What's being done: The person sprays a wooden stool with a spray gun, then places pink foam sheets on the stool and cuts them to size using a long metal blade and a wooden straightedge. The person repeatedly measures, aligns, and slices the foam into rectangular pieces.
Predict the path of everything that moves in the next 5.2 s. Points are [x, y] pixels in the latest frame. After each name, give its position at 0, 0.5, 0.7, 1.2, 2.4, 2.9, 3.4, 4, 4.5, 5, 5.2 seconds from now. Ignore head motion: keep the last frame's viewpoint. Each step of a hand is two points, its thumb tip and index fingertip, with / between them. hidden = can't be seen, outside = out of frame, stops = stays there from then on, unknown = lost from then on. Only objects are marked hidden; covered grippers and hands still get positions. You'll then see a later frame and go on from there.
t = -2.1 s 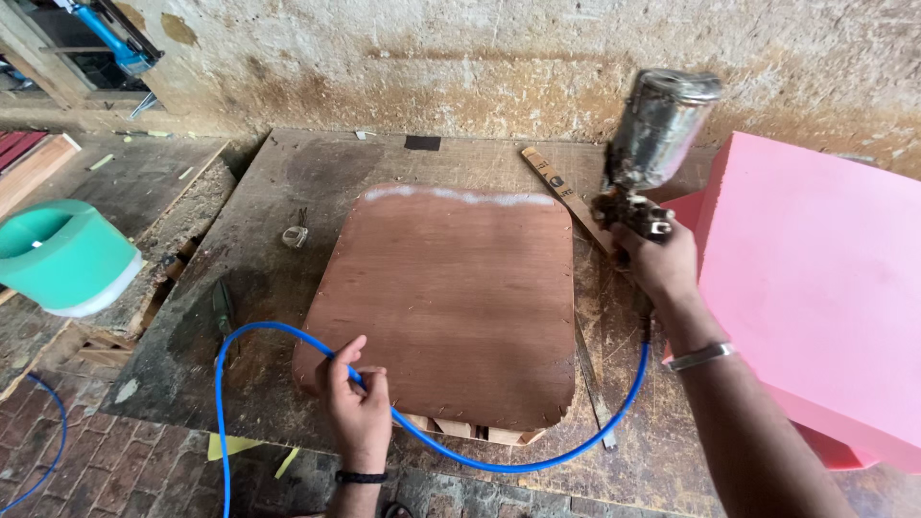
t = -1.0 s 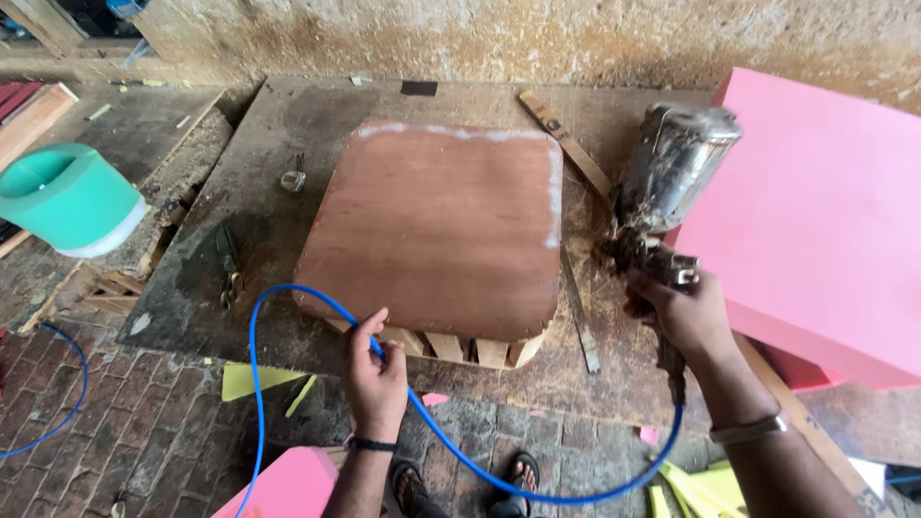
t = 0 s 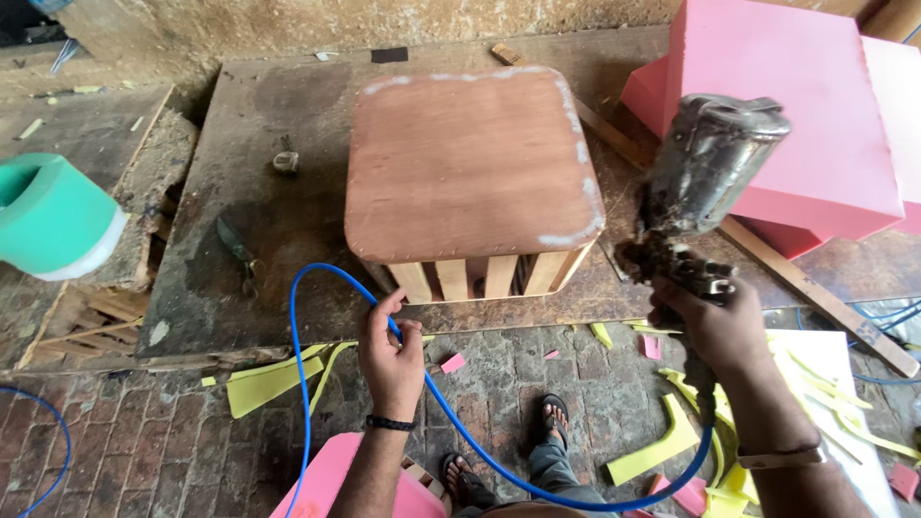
metal spray gun: [694, 213] [610, 200] [562, 194] [451, 165] [453, 165] [601, 179] [723, 161] [665, 23] [562, 17] [558, 89] [550, 146]
blue air hose: [394, 329] [344, 360] [315, 379] [278, 378] [277, 349] [333, 339] [384, 331] [378, 320] [368, 330] [366, 339] [362, 343]
left hand: [411, 324]/[400, 293] [363, 355]/[344, 327] [335, 367]/[312, 342] [299, 368]/[272, 345] [297, 343]/[271, 317] [350, 334]/[333, 304] [401, 326]/[385, 297] [396, 313]/[371, 288] [384, 320]/[355, 295] [378, 326]/[355, 299] [375, 333]/[353, 305]
right hand: [665, 286]/[667, 270] [592, 277]/[593, 276] [554, 271]/[554, 265] [455, 240]/[456, 234] [466, 236]/[468, 239] [590, 259]/[592, 256] [676, 236]/[679, 227] [630, 105]/[634, 88] [551, 95]/[552, 74] [552, 178]/[551, 150] [557, 224]/[560, 225]

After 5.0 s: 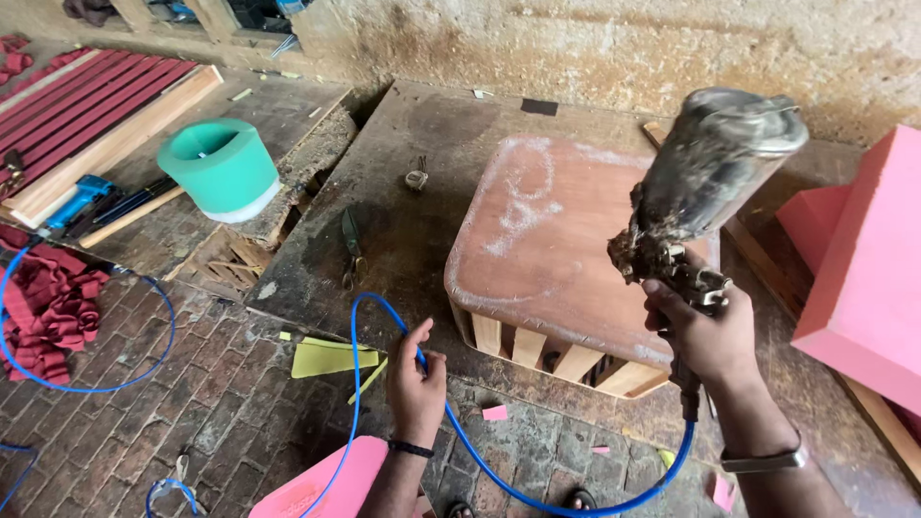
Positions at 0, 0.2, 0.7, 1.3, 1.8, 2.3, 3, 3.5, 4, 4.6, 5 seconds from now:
metal spray gun: [694, 204] [664, 254] [705, 263] [776, 294] [812, 283] [809, 330] [880, 292] [819, 350] [685, 191] [750, 294] [779, 281]
blue air hose: [422, 360] [417, 362] [415, 364] [428, 362] [431, 366] [443, 366] [438, 359] [443, 357] [391, 356] [416, 369] [420, 360]
left hand: [436, 352]/[427, 321] [431, 358]/[423, 325] [430, 360]/[423, 327] [443, 363]/[437, 328] [447, 366]/[443, 332] [459, 367]/[455, 333] [457, 359]/[452, 326] [460, 362]/[457, 327] [408, 358]/[399, 324] [431, 366]/[427, 333] [439, 362]/[432, 328]
right hand: [654, 287]/[664, 259] [643, 334]/[647, 335] [656, 337]/[663, 311] [712, 368]/[730, 333] [721, 360]/[741, 326] [746, 401]/[755, 388] [778, 358]/[814, 330] [739, 417]/[742, 417] [625, 279]/[637, 263] [696, 373]/[718, 341] [721, 373]/[739, 349]

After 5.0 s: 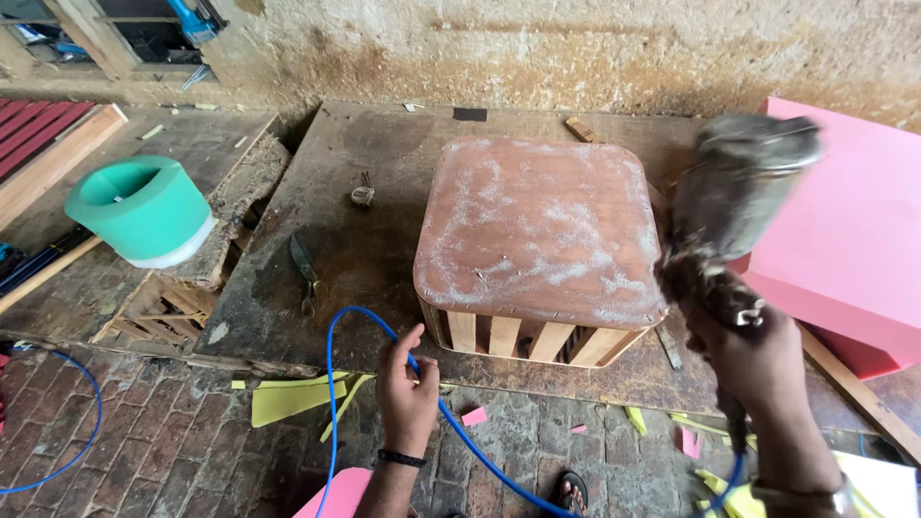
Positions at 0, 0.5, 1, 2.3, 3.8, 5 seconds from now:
metal spray gun: [724, 227] [753, 222] [721, 150] [398, 150] [225, 192] hidden
blue air hose: [413, 363] [410, 369] [398, 366] [257, 423] [204, 317] hidden
pink foam sheet with seam: [849, 223] [849, 223] [849, 223] hidden hidden outside
left hand: [431, 361]/[419, 328] [428, 364]/[417, 329] [424, 359]/[408, 325] [315, 301]/[286, 270] [247, 257]/[233, 242] [786, 250]/[734, 233]
right hand: [692, 315]/[701, 293] [703, 291]/[712, 277] [673, 224]/[691, 192] [374, 209]/[390, 186] [265, 259]/[265, 247] [918, 306]/[879, 319]

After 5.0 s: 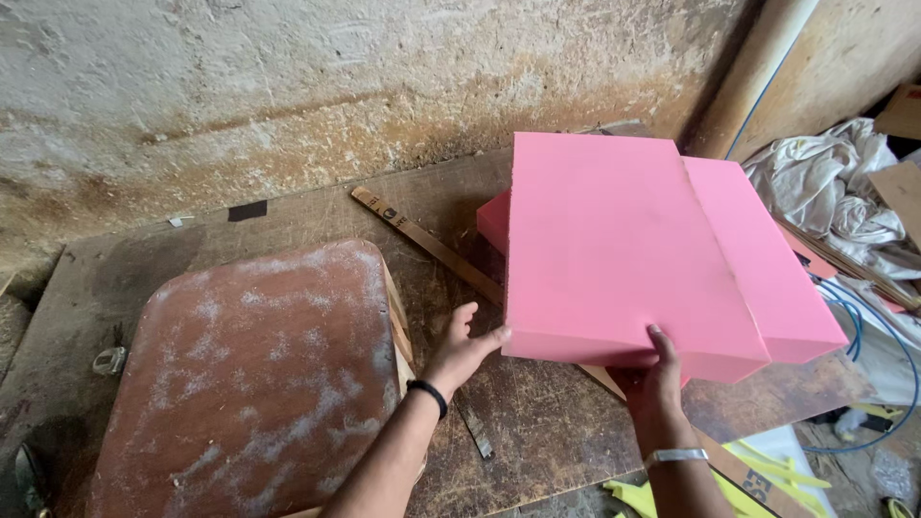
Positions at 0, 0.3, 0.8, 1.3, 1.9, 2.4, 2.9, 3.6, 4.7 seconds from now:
pink foam sheet with seam: [648, 252] [666, 292] [558, 302] [142, 411] [193, 416] [202, 418] [201, 412] [242, 391] [228, 362]
left hand: [505, 328]/[472, 309] [537, 309]/[531, 318] [362, 373]/[380, 340] outside outside/[53, 486] outside/[52, 487] outside/[42, 495] [199, 399]/[145, 355] [283, 317]/[205, 298]
right hand: [652, 327]/[641, 336] [682, 390]/[655, 390] [795, 363]/[744, 346] [385, 399]/[383, 369] [390, 400]/[396, 387] [391, 401]/[401, 387] [390, 397]/[403, 386] [421, 328]/[417, 318] [283, 233]/[284, 243]

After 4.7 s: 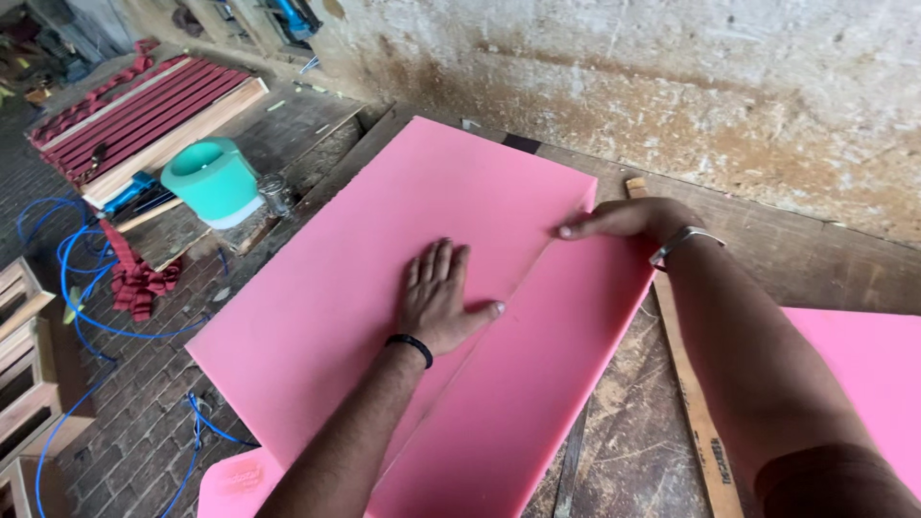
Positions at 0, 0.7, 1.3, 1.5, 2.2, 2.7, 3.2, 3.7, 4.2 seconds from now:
pink foam sheet with seam: [432, 317] [433, 308] [477, 311] [471, 309] [485, 316] [477, 322] [443, 314] stops
left hand: [497, 307]/[458, 242] [494, 300]/[466, 246] [345, 212]/[380, 228] [364, 196]/[390, 205] [547, 157]/[552, 154] [535, 165]/[550, 147] [361, 342]/[370, 285] [337, 377]/[343, 317] [377, 401]/[379, 328]
right hand: [556, 235]/[552, 231] [517, 233]/[539, 187] [438, 254]/[480, 206] [439, 244]/[486, 208] [422, 237]/[469, 203] [422, 235]/[472, 202] [410, 259]/[454, 227] [408, 432]/[482, 387] [395, 448]/[486, 396]

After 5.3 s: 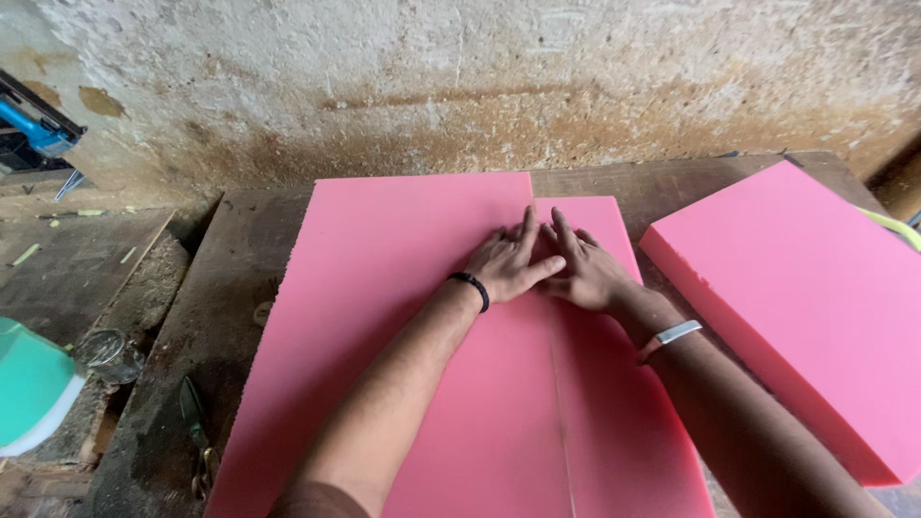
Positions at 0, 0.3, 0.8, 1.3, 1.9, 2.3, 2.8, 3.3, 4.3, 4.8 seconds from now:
pink foam sheet with seam: [460, 353] [460, 353] [460, 353] [460, 353] [460, 353] [460, 353] [460, 353] [461, 363] [502, 377] outside
long metal blade: hidden hidden hidden hidden hidden hidden hidden [670, 366] [691, 220] [607, 358]
left hand: [560, 264]/[526, 205] [552, 234]/[506, 184] [555, 219]/[521, 183] [566, 244]/[527, 196] [559, 455]/[506, 389] [575, 511]/[511, 430] outside/[511, 434] [349, 436]/[290, 378] outside/[323, 512] outside
right hand: [536, 291]/[556, 209] [532, 261]/[562, 184] [535, 247]/[551, 189] [551, 488]/[583, 398] [614, 476]/[593, 453] outside [649, 486]/[659, 479] [621, 452]/[607, 452] [727, 376]/[716, 380] [639, 487]/[626, 499]

